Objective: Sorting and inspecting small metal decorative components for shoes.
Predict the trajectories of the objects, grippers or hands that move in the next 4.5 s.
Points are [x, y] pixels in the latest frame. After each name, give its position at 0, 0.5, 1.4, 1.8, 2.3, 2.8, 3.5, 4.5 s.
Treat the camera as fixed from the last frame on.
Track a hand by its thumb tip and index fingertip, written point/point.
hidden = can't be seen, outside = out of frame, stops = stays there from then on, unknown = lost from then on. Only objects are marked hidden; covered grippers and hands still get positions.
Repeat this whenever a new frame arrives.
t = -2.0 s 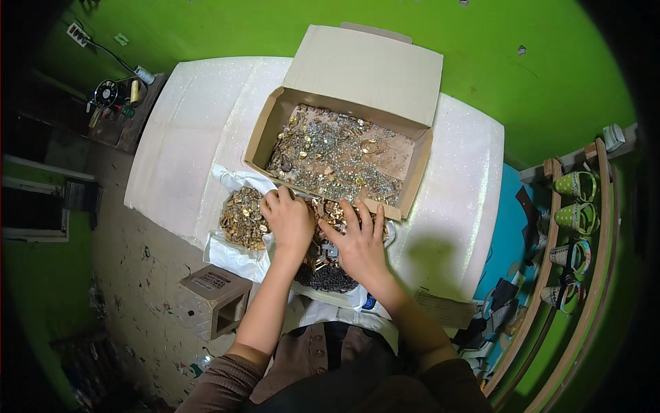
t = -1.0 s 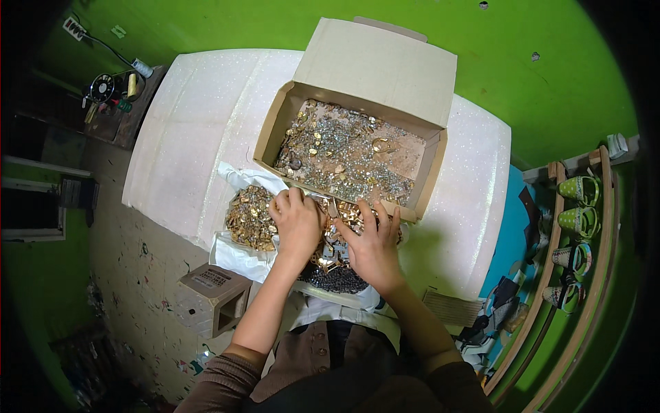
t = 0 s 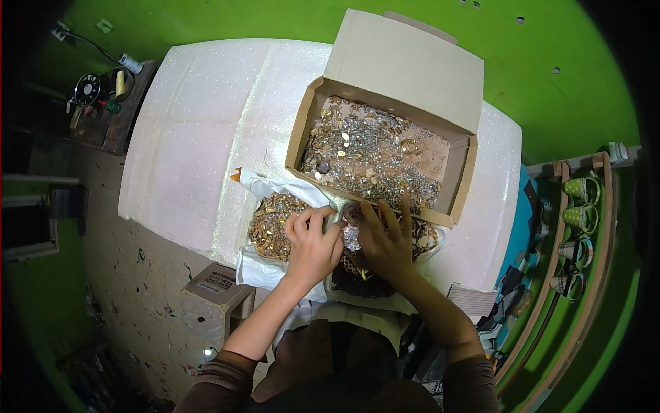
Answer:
left hand: [337, 237]/[340, 227] [336, 236]/[340, 226] [344, 223]/[347, 214] [347, 238]/[339, 234] [339, 246]/[336, 238] [333, 243]/[327, 231] stops
right hand: [366, 230]/[367, 221] [396, 243]/[401, 237] [409, 241]/[414, 228] [405, 245]/[408, 233] [385, 244]/[388, 231] [349, 252]/[353, 239] [349, 218]/[351, 218] [344, 245]/[348, 234]

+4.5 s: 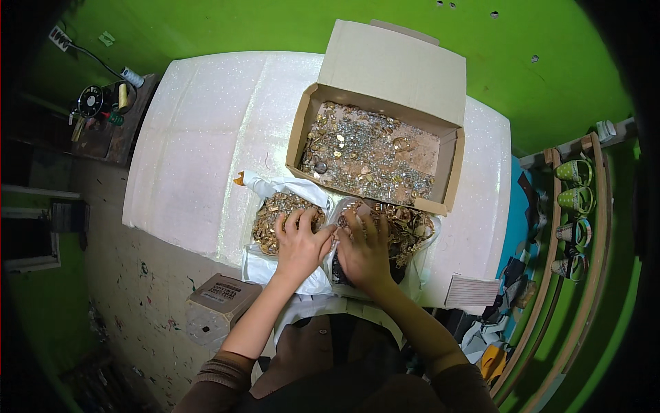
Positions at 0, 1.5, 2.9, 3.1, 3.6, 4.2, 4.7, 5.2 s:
left hand: [329, 239]/[332, 228] [334, 224]/[331, 219] [306, 221]/[300, 213] [310, 227]/[305, 216] [308, 227]/[305, 216] [305, 226]/[305, 214] [346, 253]/[346, 236] [344, 245]/[341, 239]
right hand: [344, 239]/[348, 228] [352, 260]/[352, 246] [350, 251]/[350, 239] [348, 246]/[350, 239] [344, 244]/[354, 238] [350, 232]/[353, 226] [388, 232]/[392, 219] [406, 252]/[408, 239]

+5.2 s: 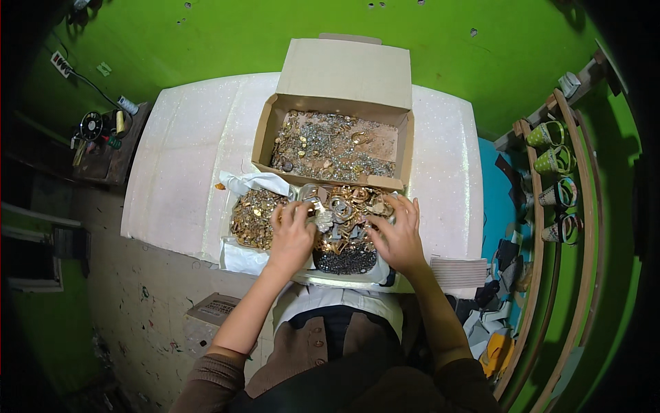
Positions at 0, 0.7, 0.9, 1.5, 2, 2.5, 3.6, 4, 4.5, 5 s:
left hand: [313, 234]/[308, 228] [309, 207]/[305, 212] [327, 226]/[323, 216] [307, 236]/[305, 221] [298, 236]/[300, 221] unknown
right hand: [371, 233]/[371, 220] [382, 241]/[379, 232] [379, 245]/[376, 235] [355, 244]/[363, 235] [341, 256]/[337, 248] [319, 222]/[327, 218] [366, 191]/[364, 180] [373, 172]/[367, 157] [369, 181]/[361, 167] [368, 181]/[360, 163]

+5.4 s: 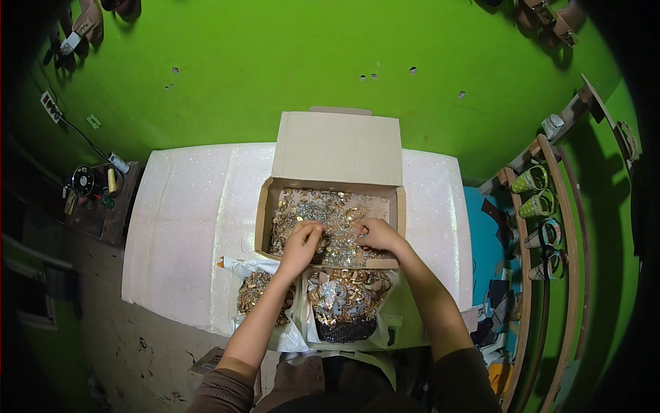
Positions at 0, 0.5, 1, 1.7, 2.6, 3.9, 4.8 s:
handful of small metal studs: hidden [322, 240] [312, 238] [306, 238] [307, 239] [316, 243] [276, 290]
left hand: [317, 229]/[322, 227] [314, 219]/[329, 218] [308, 217]/[322, 207] [301, 216]/[315, 207] [302, 218]/[316, 210] [307, 222]/[316, 222] [269, 274]/[281, 265]
right hand: [360, 243]/[358, 233] [329, 238]/[321, 226] [350, 239]/[346, 222] [343, 259]/[332, 248] [340, 261]/[330, 258] [320, 237]/[308, 231] [334, 271]/[324, 272]

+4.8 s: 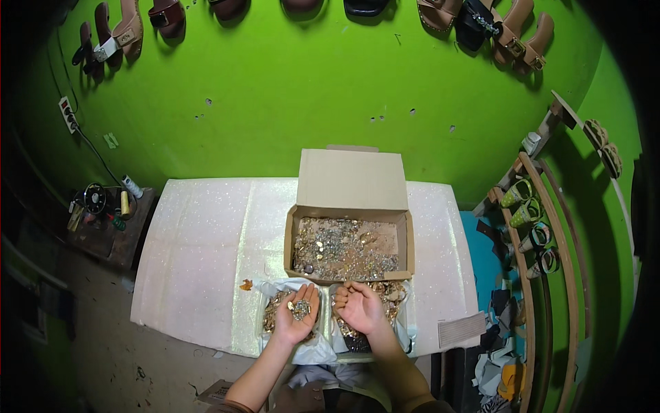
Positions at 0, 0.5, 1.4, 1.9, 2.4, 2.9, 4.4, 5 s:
handful of small metal studs: [299, 309] [290, 328] [265, 314] [268, 316] [277, 315] [277, 324] stops
left hand: [293, 294]/[303, 286] [281, 314]/[287, 301] [260, 300]/[271, 290] [266, 302]/[281, 295] [275, 305]/[289, 304] stops
right hand: [355, 284]/[347, 285] [308, 312]/[306, 305] [306, 316]/[304, 307] [306, 310]/[304, 301] [269, 319]/[274, 308] [278, 320]/[280, 313] [294, 312]/[297, 311] [283, 327]/[284, 317]

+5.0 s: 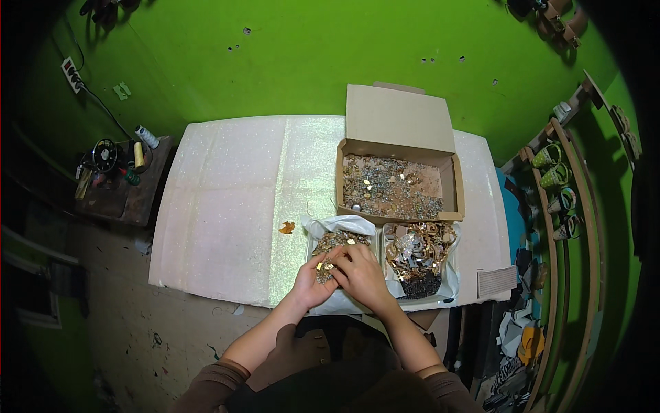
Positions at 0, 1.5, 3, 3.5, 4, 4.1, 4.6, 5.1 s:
handful of small metal studs: [325, 271] [326, 270] [327, 265] [324, 264] [317, 260] [317, 260] [331, 263] [353, 257]
left hand: [323, 253]/[340, 247] [321, 251]/[339, 244] [324, 250]/[342, 243] [318, 251]/[334, 242] [311, 249]/[327, 239] [312, 249]/[327, 239] [330, 249]/[342, 242] [344, 260]/[352, 242]
right hand: [335, 272]/[336, 260] [337, 268]/[338, 256] [332, 271]/[329, 255] [347, 252]/[342, 248] [365, 243]/[357, 232] [365, 244]/[358, 232] [360, 246]/[353, 241] [359, 244]/[351, 240]

